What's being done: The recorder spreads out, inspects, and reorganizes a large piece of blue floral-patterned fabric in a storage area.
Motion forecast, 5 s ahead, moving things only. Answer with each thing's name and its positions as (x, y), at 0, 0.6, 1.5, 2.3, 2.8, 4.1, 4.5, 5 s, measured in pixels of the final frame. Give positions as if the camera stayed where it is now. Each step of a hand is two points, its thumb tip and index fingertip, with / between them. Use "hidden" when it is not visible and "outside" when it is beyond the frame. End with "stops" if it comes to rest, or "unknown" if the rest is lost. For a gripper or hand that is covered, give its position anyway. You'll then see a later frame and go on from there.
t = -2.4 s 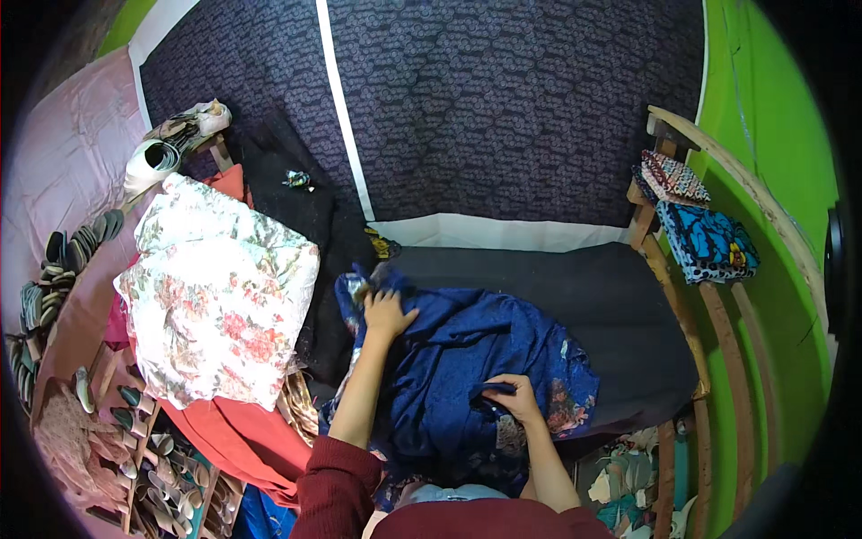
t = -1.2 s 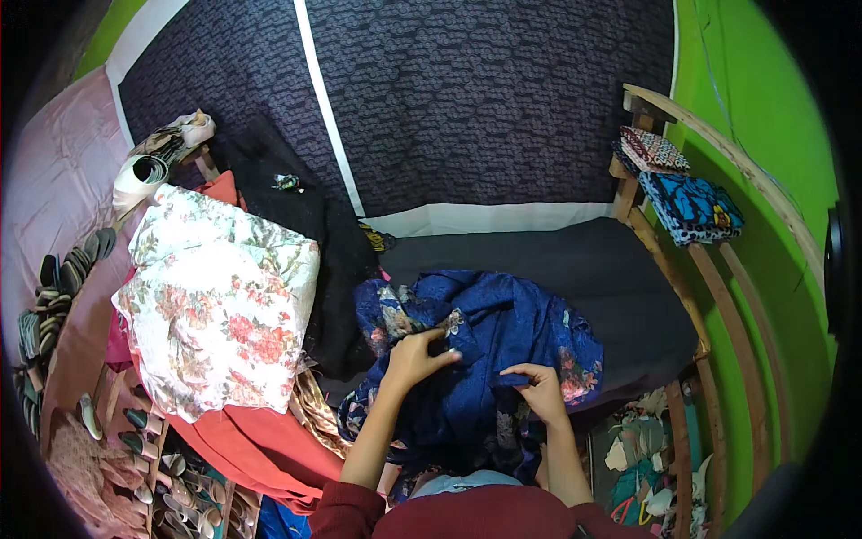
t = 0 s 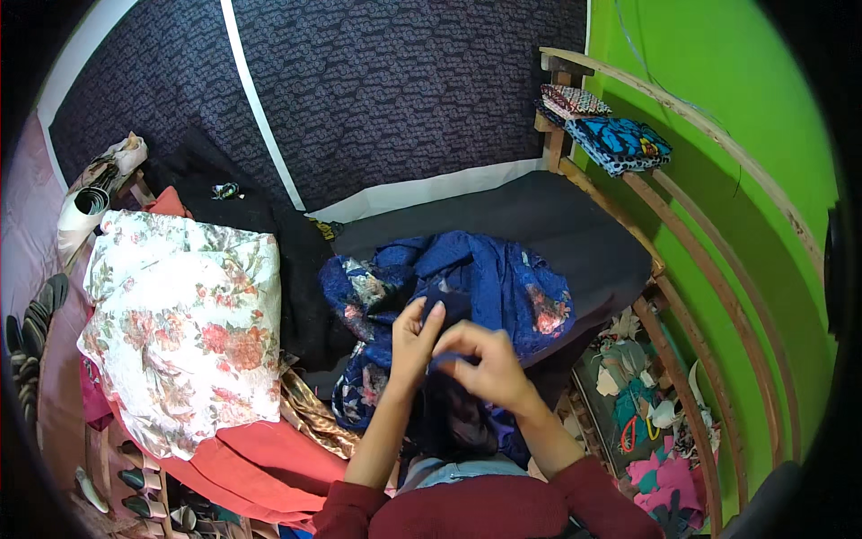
blue floral fabric: (444, 323) (443, 328) (482, 419) (500, 455) (494, 465) (507, 459) (520, 462) (504, 483)
left hand: (441, 304)/(447, 304) (479, 369)/(472, 346) (480, 430)/(480, 418) (503, 465)/(495, 456) (450, 455)/(417, 447) (561, 470)/(555, 461) (494, 489)/(494, 480) outside
right hand: (439, 365)/(438, 352) (475, 355)/(469, 336) (561, 420)/(563, 419) (529, 477)/(514, 464) (581, 468)/(572, 460) (698, 381)/(698, 371) (667, 412)/(666, 407) (585, 460)/(576, 464)

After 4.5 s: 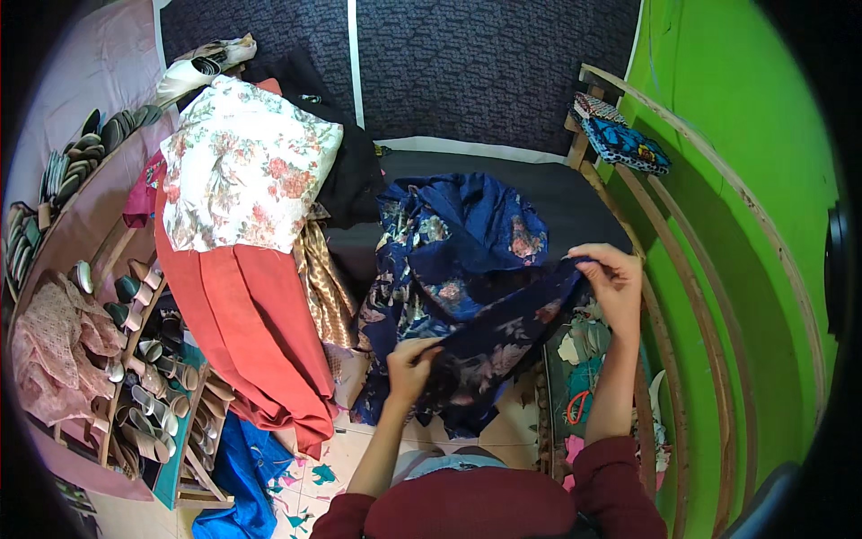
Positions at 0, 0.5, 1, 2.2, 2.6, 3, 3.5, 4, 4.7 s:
blue floral fabric: (458, 291) (439, 297) (432, 288) (361, 324) (363, 332) (376, 320) (383, 317) (408, 326) (413, 322)
left hand: (433, 351)/(436, 339) (319, 397)/(325, 376) (391, 412)/(385, 378) (185, 385)/(182, 370) (214, 336)/(213, 324) (303, 372)/(306, 354) (366, 394)/(368, 380) (382, 391)/(380, 378) (419, 411)/(416, 398)
right hand: (578, 261)/(575, 251) (512, 317)/(502, 308) (385, 394)/(379, 380) (291, 369)/(302, 358) (339, 377)/(345, 364) (315, 377)/(306, 346) (411, 391)/(388, 377) (509, 379)/(506, 368) (516, 369)/(507, 368)

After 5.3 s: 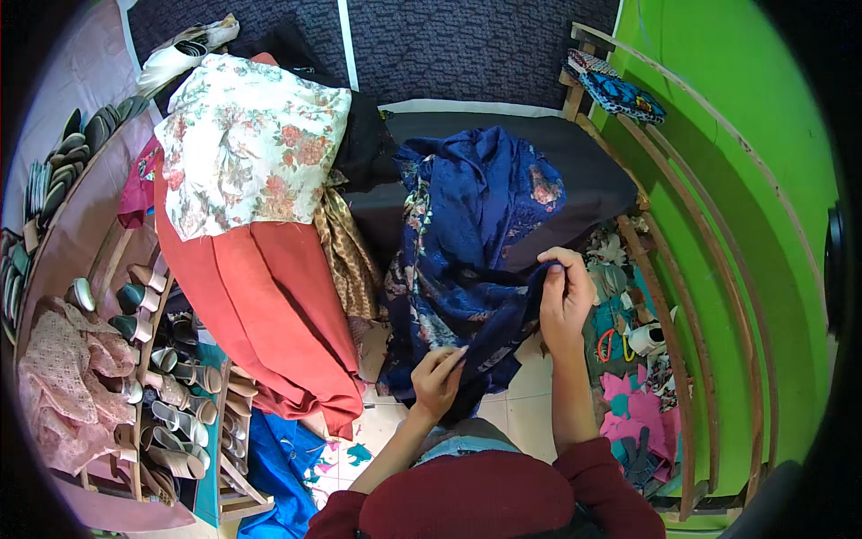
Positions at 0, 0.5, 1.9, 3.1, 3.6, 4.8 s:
blue floral fabric: (466, 267) (460, 265) (477, 286) (483, 266) (487, 282) (495, 282)
left hand: (468, 363)/(463, 349) (469, 346)/(464, 332) (520, 354)/(525, 333) (466, 352)/(472, 339) (494, 345)/(499, 329) (468, 313)/(471, 291)
right hand: (554, 264)/(544, 259) (546, 259)/(536, 253) (602, 361)/(603, 346) (493, 371)/(494, 329) (611, 328)/(596, 293) (545, 352)/(557, 283)

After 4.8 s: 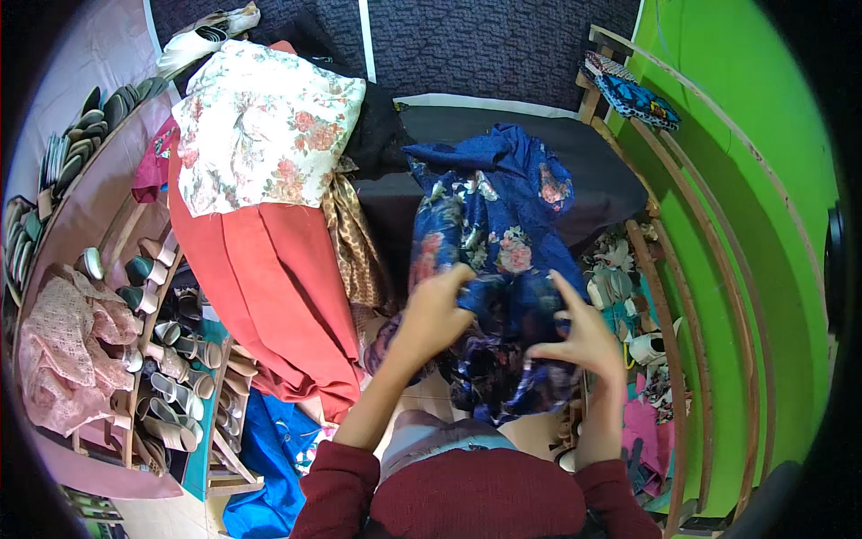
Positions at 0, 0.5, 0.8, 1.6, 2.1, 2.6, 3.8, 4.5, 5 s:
blue floral fabric: (493, 272) (496, 276) (521, 288) (529, 294) (530, 284) (527, 277) (475, 286) (460, 257) (488, 253)
left hand: (464, 301)/(469, 279) (473, 339)/(480, 321) (461, 342)/(463, 329) (454, 336)/(423, 284) (524, 358)/(485, 327) (488, 335)/(482, 325) (372, 306)/(378, 291) (505, 327)/(498, 305) (471, 327)/(471, 316)
right hand: (539, 348)/(556, 278) (569, 324)/(554, 292) (618, 307)/(616, 280) (639, 290)/(636, 264) (619, 268)/(618, 243) (610, 267)/(607, 238) (518, 284)/(523, 276) (475, 284)/(483, 267) (489, 319)/(491, 282)

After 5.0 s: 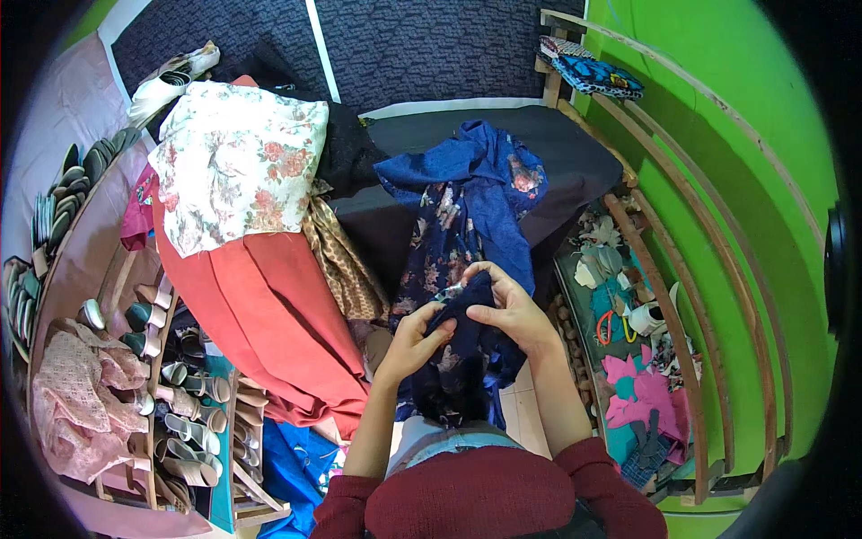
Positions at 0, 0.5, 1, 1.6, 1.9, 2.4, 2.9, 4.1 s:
blue floral fabric: (461, 251) (464, 260) (462, 272) (410, 315) (416, 353) (440, 455) (405, 484) (378, 426)
left hand: (457, 325)/(456, 314) (433, 333)/(431, 312) (317, 345)/(321, 328) (209, 417)/(212, 407) (220, 468)/(222, 459) (220, 532)/(226, 524) (205, 499)/(207, 492) (148, 365)/(154, 341)
right hand: (469, 314)/(467, 277) (458, 318)/(455, 307) (411, 345)/(403, 332) (426, 379)/(418, 371) (451, 432)/(442, 423) (465, 515)/(464, 506) (502, 479)/(498, 470) (471, 425)/(479, 410)

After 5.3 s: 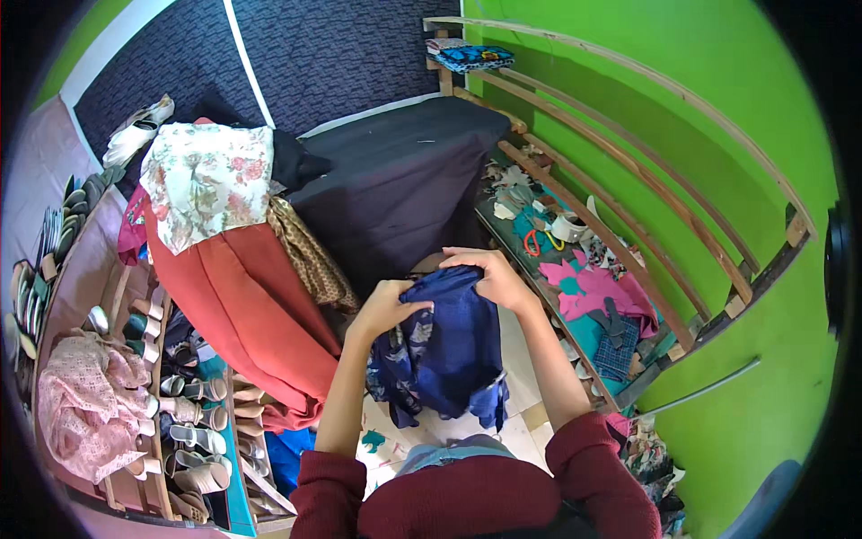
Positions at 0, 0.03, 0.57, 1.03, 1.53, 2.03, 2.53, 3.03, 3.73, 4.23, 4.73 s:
blue floral fabric: (442, 345) (442, 343) (422, 338) (428, 327) (408, 337) (403, 343) (406, 339) (408, 346) (430, 322) (407, 318) (422, 324)
left hand: (433, 306)/(423, 289) (432, 303)/(423, 287) (412, 287)/(410, 267) (361, 304)/(375, 271) (340, 293)/(345, 263) (331, 313)/(326, 293) (302, 313)/(302, 279) (326, 310)/(330, 279) (296, 313)/(302, 285) (156, 327)/(172, 335) (179, 321)/(207, 317)
right hand: (473, 283)/(446, 265) (477, 286)/(449, 265) (451, 347)/(451, 304) (478, 312)/(470, 286) (415, 383)/(421, 363) (436, 359)/(431, 331) (464, 366)/(466, 341) (433, 389)/(435, 371) (521, 270)/(514, 249) (603, 222)/(601, 215) (553, 267)/(546, 266)

